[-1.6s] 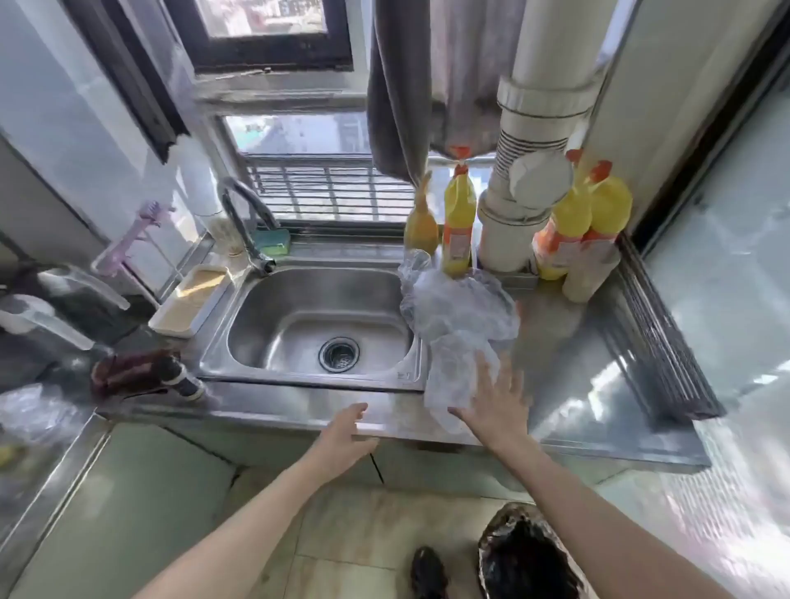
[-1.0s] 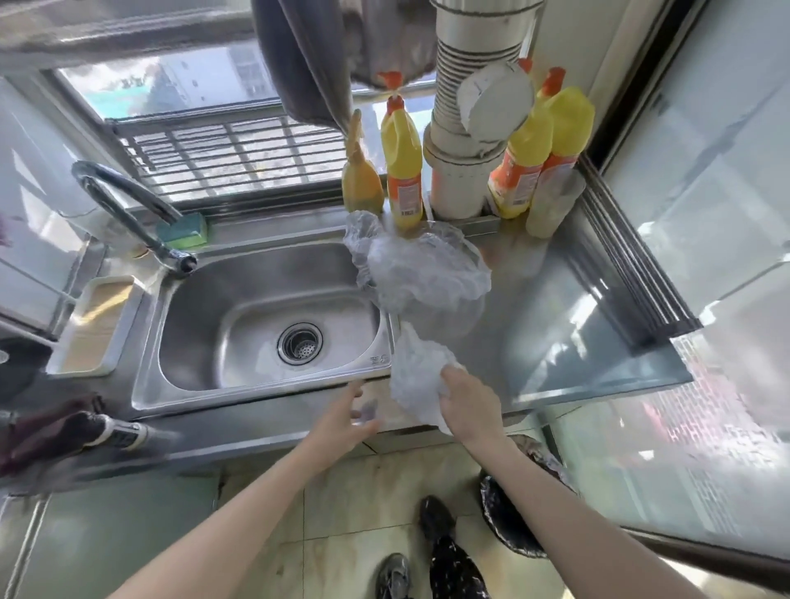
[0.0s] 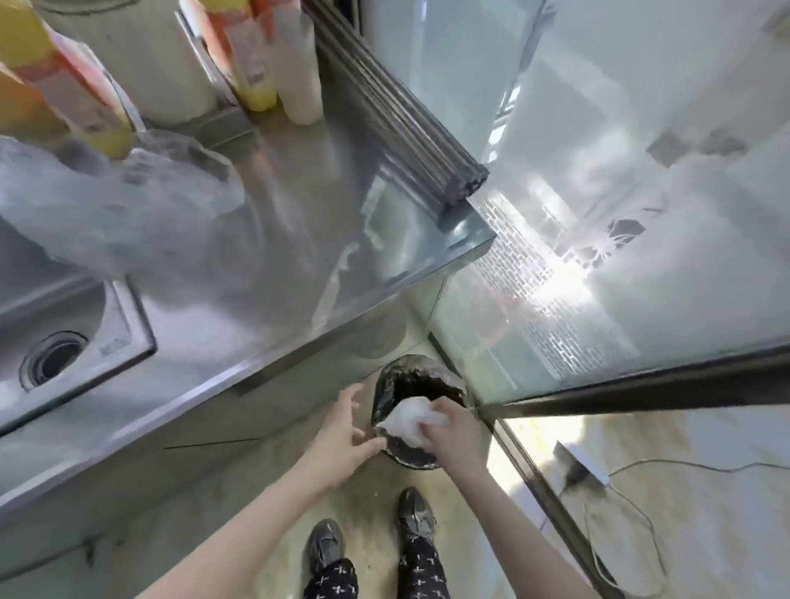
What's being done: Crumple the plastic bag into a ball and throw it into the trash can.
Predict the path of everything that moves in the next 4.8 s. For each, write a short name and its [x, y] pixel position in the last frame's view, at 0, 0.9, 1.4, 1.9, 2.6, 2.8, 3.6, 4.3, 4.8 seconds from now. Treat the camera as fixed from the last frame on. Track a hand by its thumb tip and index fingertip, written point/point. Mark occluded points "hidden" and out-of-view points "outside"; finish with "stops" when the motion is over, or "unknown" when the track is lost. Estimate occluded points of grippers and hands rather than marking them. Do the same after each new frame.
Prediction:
large clear plastic bag: [117, 210] [117, 210] [67, 213] [90, 185] [436, 420] [446, 434] [411, 420] stops
left hand: [384, 434]/[363, 383] [113, 295]/[106, 271] [46, 226]/outside [70, 188]/[72, 144] [391, 397]/[387, 365] [369, 424]/[374, 407] [241, 469]/[231, 439] outside outside
right hand: [424, 424]/[420, 415] [198, 232]/[210, 184] [142, 228]/[111, 210] [125, 167]/[116, 137] [463, 414]/[450, 400] [472, 440]/[459, 425] [311, 421]/[295, 406] outside outside

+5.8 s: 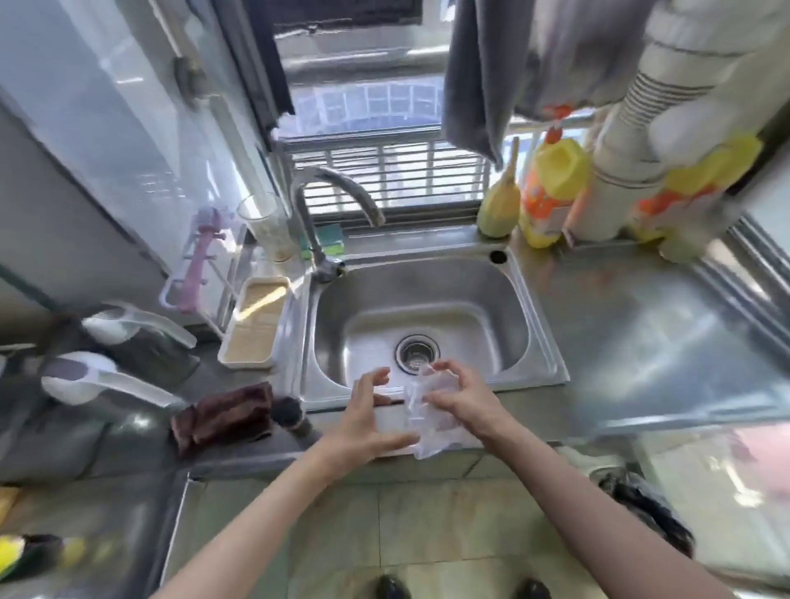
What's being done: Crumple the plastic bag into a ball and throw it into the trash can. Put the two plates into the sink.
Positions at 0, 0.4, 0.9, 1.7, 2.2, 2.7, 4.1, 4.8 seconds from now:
crumpled clear plastic bag: [432, 410] [719, 531] [686, 547] outside hidden hidden hidden hidden
purple plate: outside outside outside outside outside outside [158, 448] [440, 342]
left hand: [420, 435]/[396, 374] [630, 502]/[617, 477] [624, 510]/[630, 499] [672, 451]/[668, 435] outside/[269, 595] outside outside [401, 361]/[386, 353]
right hand: [425, 400]/[425, 374] [723, 507]/[718, 503] [678, 543]/[689, 530] [715, 442]/[698, 413] [361, 528]/[338, 490] outside [243, 456]/[223, 448] [498, 337]/[488, 335]

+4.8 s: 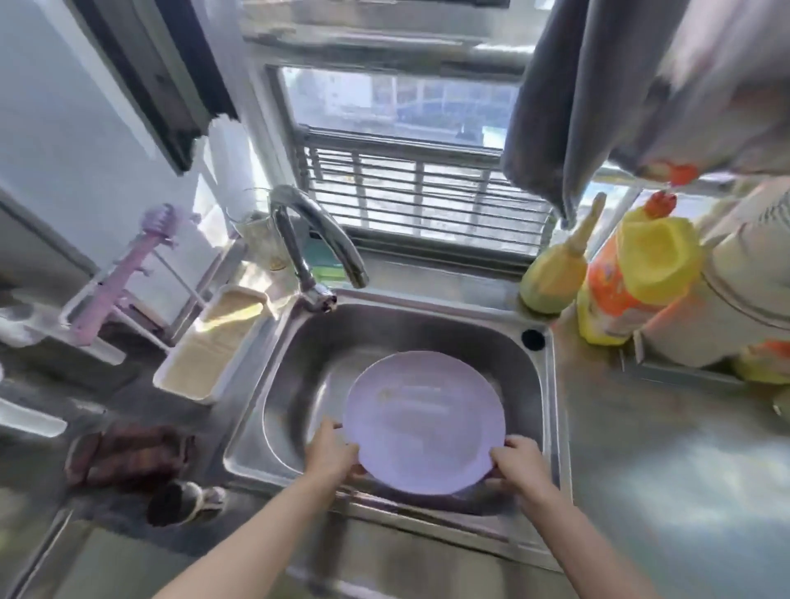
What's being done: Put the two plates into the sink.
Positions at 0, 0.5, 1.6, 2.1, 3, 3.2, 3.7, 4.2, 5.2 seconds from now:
purple plate: [425, 422] [417, 424] [368, 433] stops
pink plate: hidden hidden hidden hidden hidden hidden outside [66, 454] [445, 417]
left hand: [355, 451]/[344, 429] [363, 448]/[351, 438] outside unknown
right hand: [492, 458]/[479, 451] [462, 442]/[457, 435] outside unknown

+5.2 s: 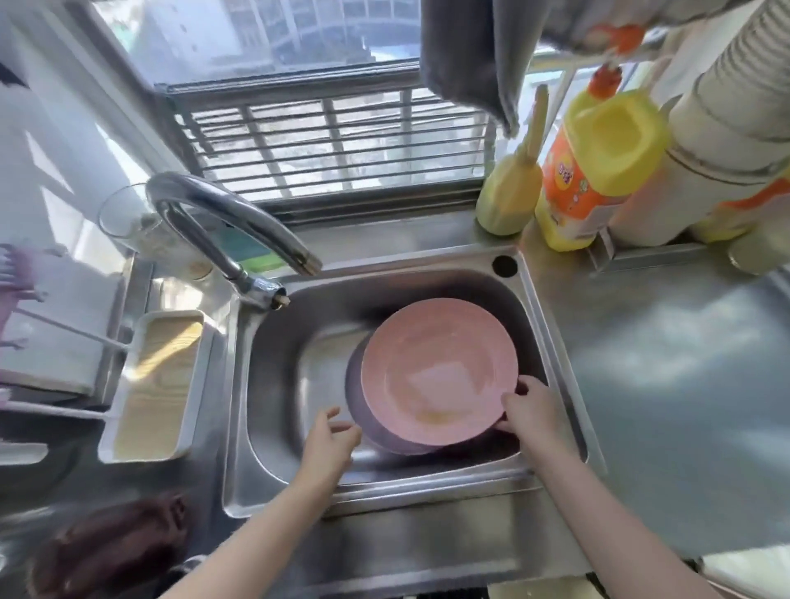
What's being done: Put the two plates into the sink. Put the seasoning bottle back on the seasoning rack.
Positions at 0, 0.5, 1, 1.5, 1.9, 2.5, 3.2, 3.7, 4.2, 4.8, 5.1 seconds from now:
pink plate: [439, 371] [410, 390] [412, 384] [420, 372] stops
black-capped spice bottle: [213, 576] [213, 576] [213, 576] [213, 576] [213, 576] outside outside outside outside outside outside
left hand: [367, 426]/[344, 410] [346, 430]/[335, 420] [340, 433]/[323, 421] [216, 581]/[196, 557] outside outside outside outside outside outside outside
right hand: [506, 398]/[501, 380] [476, 395]/[465, 384] [457, 370]/[454, 351] [310, 459]/[290, 433] outside/[182, 567] outside unknown

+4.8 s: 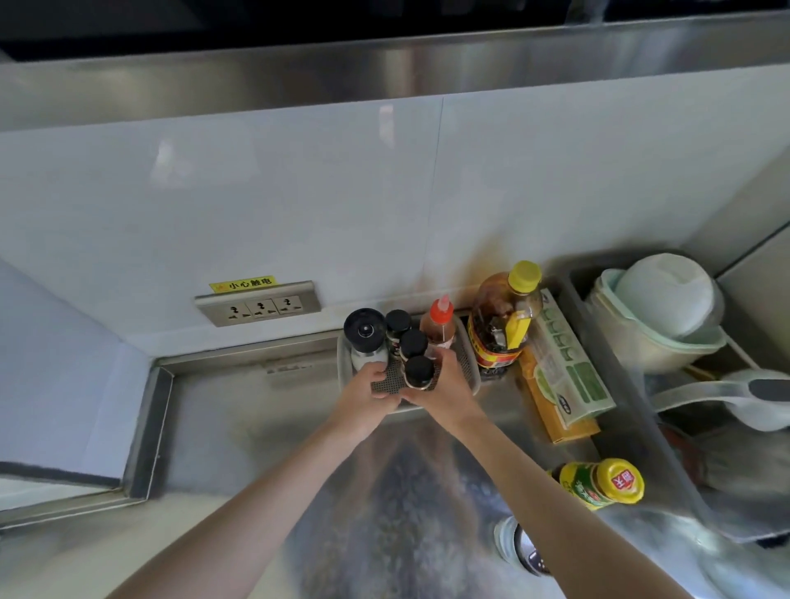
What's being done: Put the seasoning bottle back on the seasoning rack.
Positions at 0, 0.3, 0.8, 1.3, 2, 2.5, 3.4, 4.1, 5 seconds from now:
salt shaker with metal lid: [520, 545] [520, 545] [520, 545] [520, 545] [525, 543] [527, 535] [345, 409] [364, 374] [374, 381]
yellow-capped dark sauce bottle: [597, 483] [597, 483] [597, 483] [597, 483] [597, 483] [597, 483] [468, 341] [443, 351] [441, 354]
left hand: [397, 400]/[387, 369] [406, 386]/[420, 344] [406, 391]/[409, 339] [390, 409]/[388, 372] outside/[516, 515] [559, 583]/[531, 516] [372, 428]/[346, 394] [388, 389]/[364, 374] [394, 383]/[368, 356]
right hand: [396, 396]/[417, 352] [402, 394]/[412, 345] [396, 387]/[405, 350] [419, 396]/[419, 370] outside/[622, 585] [581, 541]/[613, 511] [449, 334]/[478, 318] [423, 353]/[446, 328] [424, 368]/[443, 340]

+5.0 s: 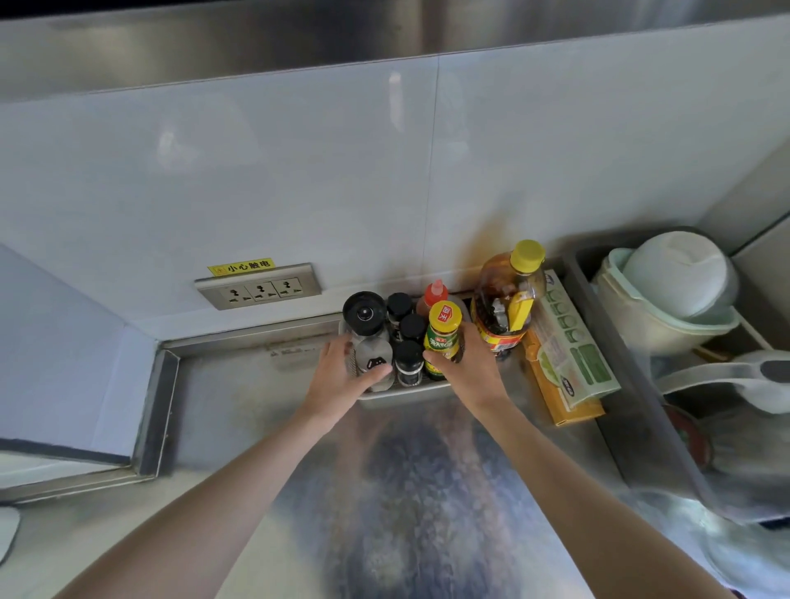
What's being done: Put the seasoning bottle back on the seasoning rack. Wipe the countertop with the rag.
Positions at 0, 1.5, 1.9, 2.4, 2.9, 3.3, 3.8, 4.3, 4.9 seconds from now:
left hand: [393, 367]/[368, 339] [370, 391]/[344, 391] [448, 499]/[436, 465] outside outside outside outside unknown
right hand: [424, 352]/[444, 323] [474, 380]/[472, 380] [500, 511]/[511, 481] outside outside outside outside unknown

